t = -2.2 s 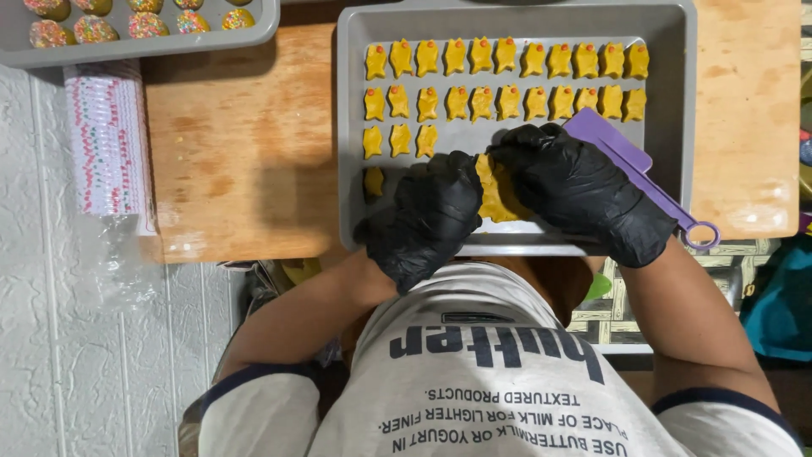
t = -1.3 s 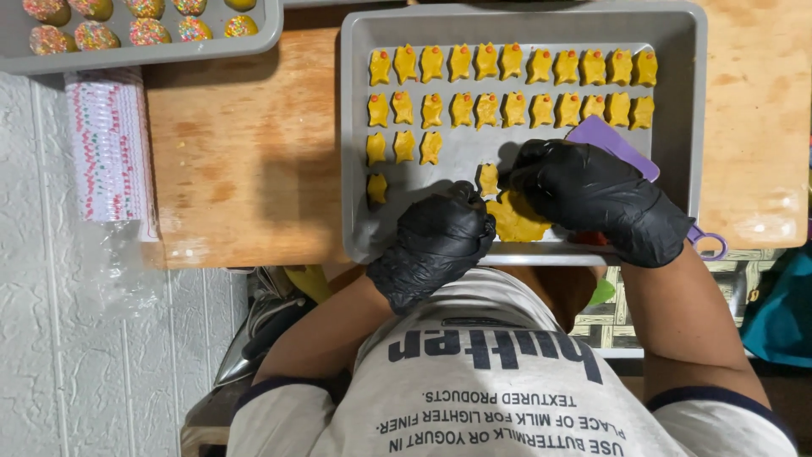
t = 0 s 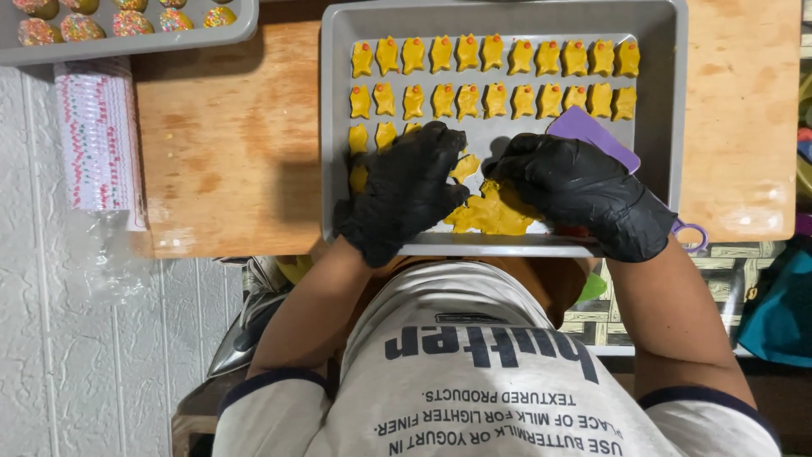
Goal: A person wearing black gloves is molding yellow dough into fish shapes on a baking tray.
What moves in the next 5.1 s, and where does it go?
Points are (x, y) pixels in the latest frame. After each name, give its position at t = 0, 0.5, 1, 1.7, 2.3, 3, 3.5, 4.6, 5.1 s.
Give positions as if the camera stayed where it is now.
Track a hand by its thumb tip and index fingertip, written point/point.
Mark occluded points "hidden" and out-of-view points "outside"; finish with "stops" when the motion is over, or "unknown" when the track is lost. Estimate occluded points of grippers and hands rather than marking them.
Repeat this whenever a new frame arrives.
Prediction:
small metal fish-shaped cutter: hidden hidden (499, 184) hidden hidden hidden (441, 167) (511, 207) (494, 192)
lump of yellow dough: (494, 212) (514, 216) (504, 219) (497, 212) (493, 220) (461, 206) stops
left hand: (472, 200)/(466, 141) (516, 249)/(507, 196) (497, 248)/(499, 194) (478, 264)/(487, 198) (477, 193)/(460, 137) (458, 186)/(456, 143) (436, 178)/(446, 148) (504, 212)/(524, 185) (482, 193)/(497, 163)
right hand: (501, 190)/(490, 170) (490, 189)/(485, 164) (495, 202)/(489, 168) (518, 227)/(510, 173) (497, 204)/(509, 172) (499, 179)/(495, 151) (480, 222)/(474, 207) (561, 209)/(531, 196) (539, 215)/(528, 199)

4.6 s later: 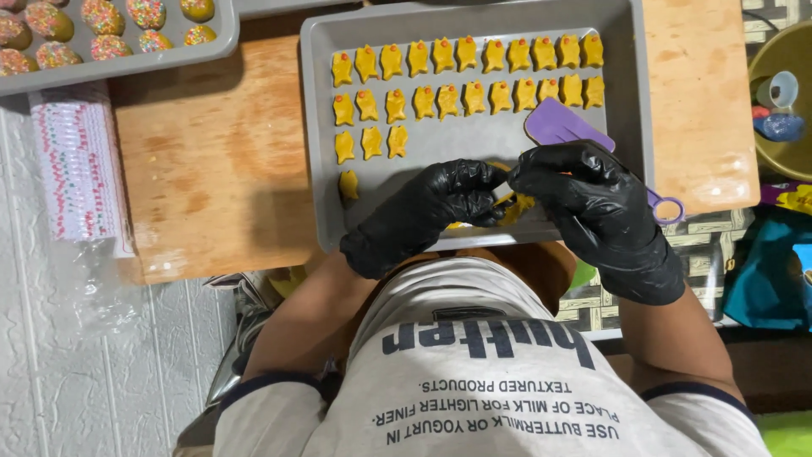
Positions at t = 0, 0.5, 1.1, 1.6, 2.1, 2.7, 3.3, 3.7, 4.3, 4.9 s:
small metal fish-shaped cutter: (502, 193) (484, 181) hidden hidden hidden hidden hidden hidden hidden hidden
fish-shaped yellow dough piece: (444, 160) (444, 160) (444, 160) (444, 160) (437, 156) (429, 152) (428, 139) hidden hidden (423, 131)
left hand: (496, 200)/(512, 173) (473, 183)/(484, 154) (440, 173)/(429, 115) (405, 172)/(437, 108) (433, 140)/(422, 134) (434, 160)/(416, 142) (438, 137)/(411, 134) (435, 158)/(423, 128) (435, 137)/(416, 126) (427, 128)/(414, 123)
right hand: (550, 189)/(521, 180) (529, 198)/(517, 185) (509, 183)/(475, 160) (494, 165)/(460, 141) (457, 188)/(437, 138) (464, 180)/(437, 144) (472, 185)/(446, 163) (457, 188)/(432, 143) (459, 177)/(421, 139) (462, 150)/(423, 127)

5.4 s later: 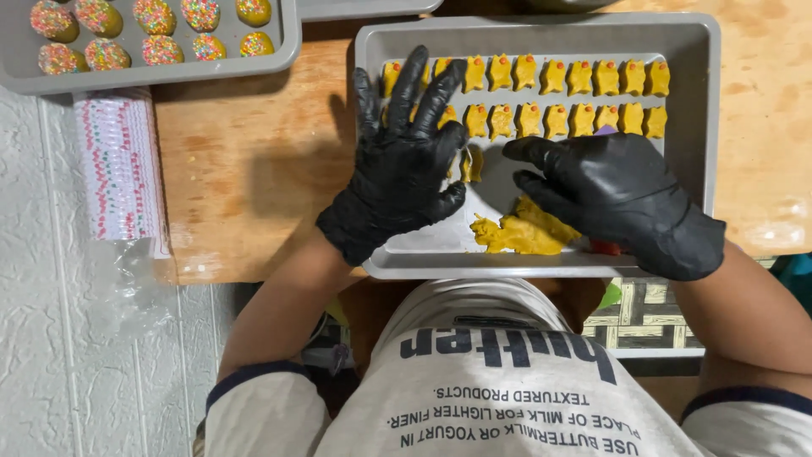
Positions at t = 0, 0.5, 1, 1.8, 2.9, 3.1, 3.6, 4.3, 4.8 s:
small metal fish-shaped cutter: (458, 166) (399, 164) (430, 188) (438, 195) (436, 183) (437, 190) stops
lump of yellow dough: (523, 230) (523, 230) (523, 230) (541, 221) (558, 203) (544, 204) (535, 224) (553, 232) (543, 233)
left hand: (446, 176)/(443, 154) (416, 173)/(398, 145) (433, 200)/(417, 175) (448, 209)/(438, 169) (454, 195)/(435, 160) (460, 198)/(435, 158) (465, 203)/(438, 153) (475, 206)/(440, 146) (452, 204)/(435, 159)
right hand: (522, 182)/(509, 145) (469, 173)/(460, 144) (488, 176)/(492, 141) (504, 251)/(488, 244) (476, 245)/(458, 232) (516, 234)/(498, 226) (537, 234)/(499, 238) (544, 225)/(538, 196) (556, 197)/(526, 177)

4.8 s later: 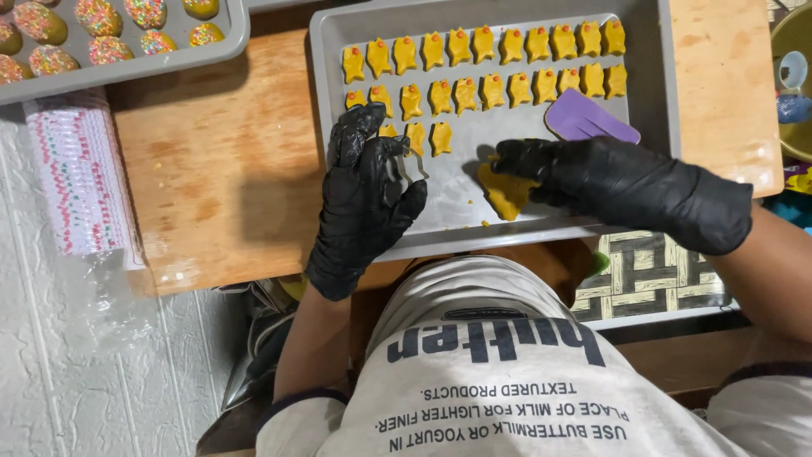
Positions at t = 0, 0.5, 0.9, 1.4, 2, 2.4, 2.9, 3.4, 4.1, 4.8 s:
lump of yellow dough: (506, 189) (486, 185) (477, 194) (483, 202) (472, 204) (534, 149) (538, 130) (486, 200) (481, 190) (484, 197)
left hand: (421, 179)/(400, 137) (428, 180)/(406, 141) (426, 178)/(403, 143) (422, 178)/(400, 140) (416, 175)/(396, 139) (418, 176)/(396, 136) (419, 176)/(387, 125) (425, 173)/(397, 131) (418, 170)/(391, 135) (417, 173)/(390, 134)
right hand: (525, 164)/(495, 149) (506, 186)/(478, 172) (491, 205)/(470, 199) (540, 179)/(482, 188) (489, 213)/(452, 190) (549, 154)/(516, 135) (556, 137)/(525, 106) (501, 211)/(485, 170) (501, 209)/(475, 189) (484, 190)/(477, 180)

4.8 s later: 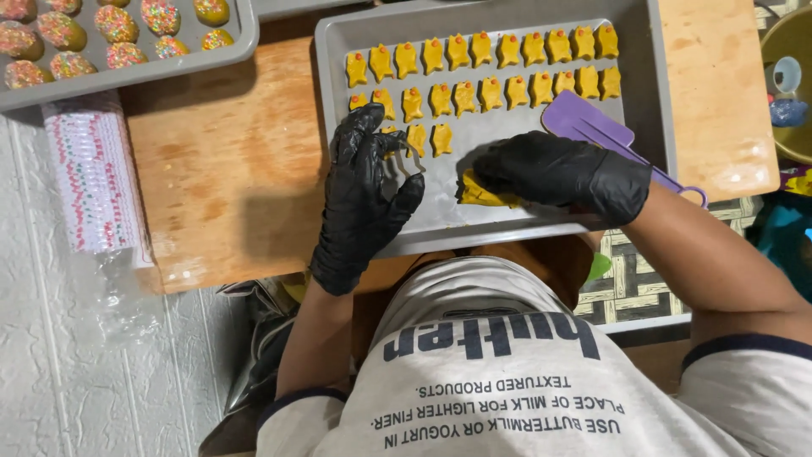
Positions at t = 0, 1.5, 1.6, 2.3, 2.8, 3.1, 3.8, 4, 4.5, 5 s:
lump of yellow dough: (486, 189) hidden hidden (505, 170) (477, 194) (486, 179) (480, 168) (480, 164) (485, 183) (489, 179)
right hand: (486, 182)/(479, 173) (472, 217)/(445, 199) (471, 209)/(455, 193) (489, 246)/(450, 197) (500, 237)/(468, 182) (534, 241)/(491, 188) (486, 257)/(443, 196) (485, 247)/(450, 192) (494, 227)/(445, 168) (497, 232)/(458, 181)

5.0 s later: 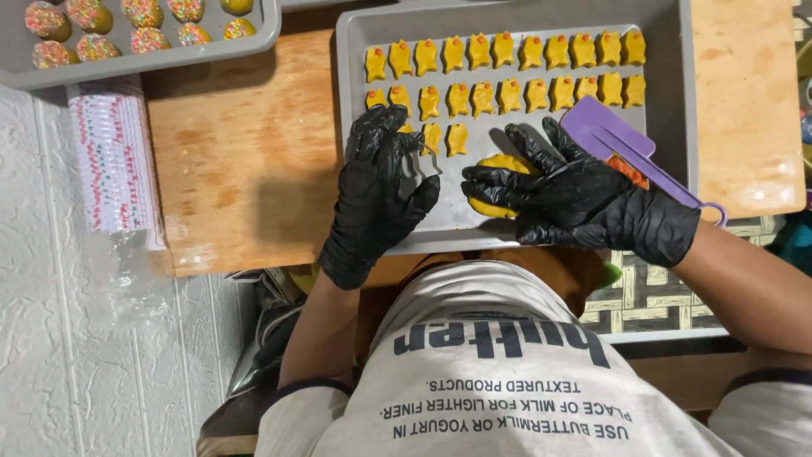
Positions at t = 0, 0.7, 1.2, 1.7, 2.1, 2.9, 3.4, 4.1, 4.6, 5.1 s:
small metal fish-shaped cutter: (421, 163) (423, 161) (423, 164) (460, 179) (488, 191) stops
left hand: (440, 173)/(418, 135) (442, 173)/(419, 132) (441, 177)/(424, 137) (476, 207)/(475, 171) (500, 174)/(503, 134) (483, 206)/(490, 165) (480, 207)/(491, 168) (493, 186)/(497, 132) (479, 206)/(487, 163) (477, 207)/(489, 160)
right hand: (507, 238)/(470, 185) (514, 237)/(472, 164) (521, 228)/(481, 153) (585, 160)/(539, 114) (580, 166)/(535, 130) (513, 190)/(499, 191) (513, 198)/(506, 194) (508, 205)/(509, 194) (513, 197)/(509, 191) (519, 181)/(523, 182)

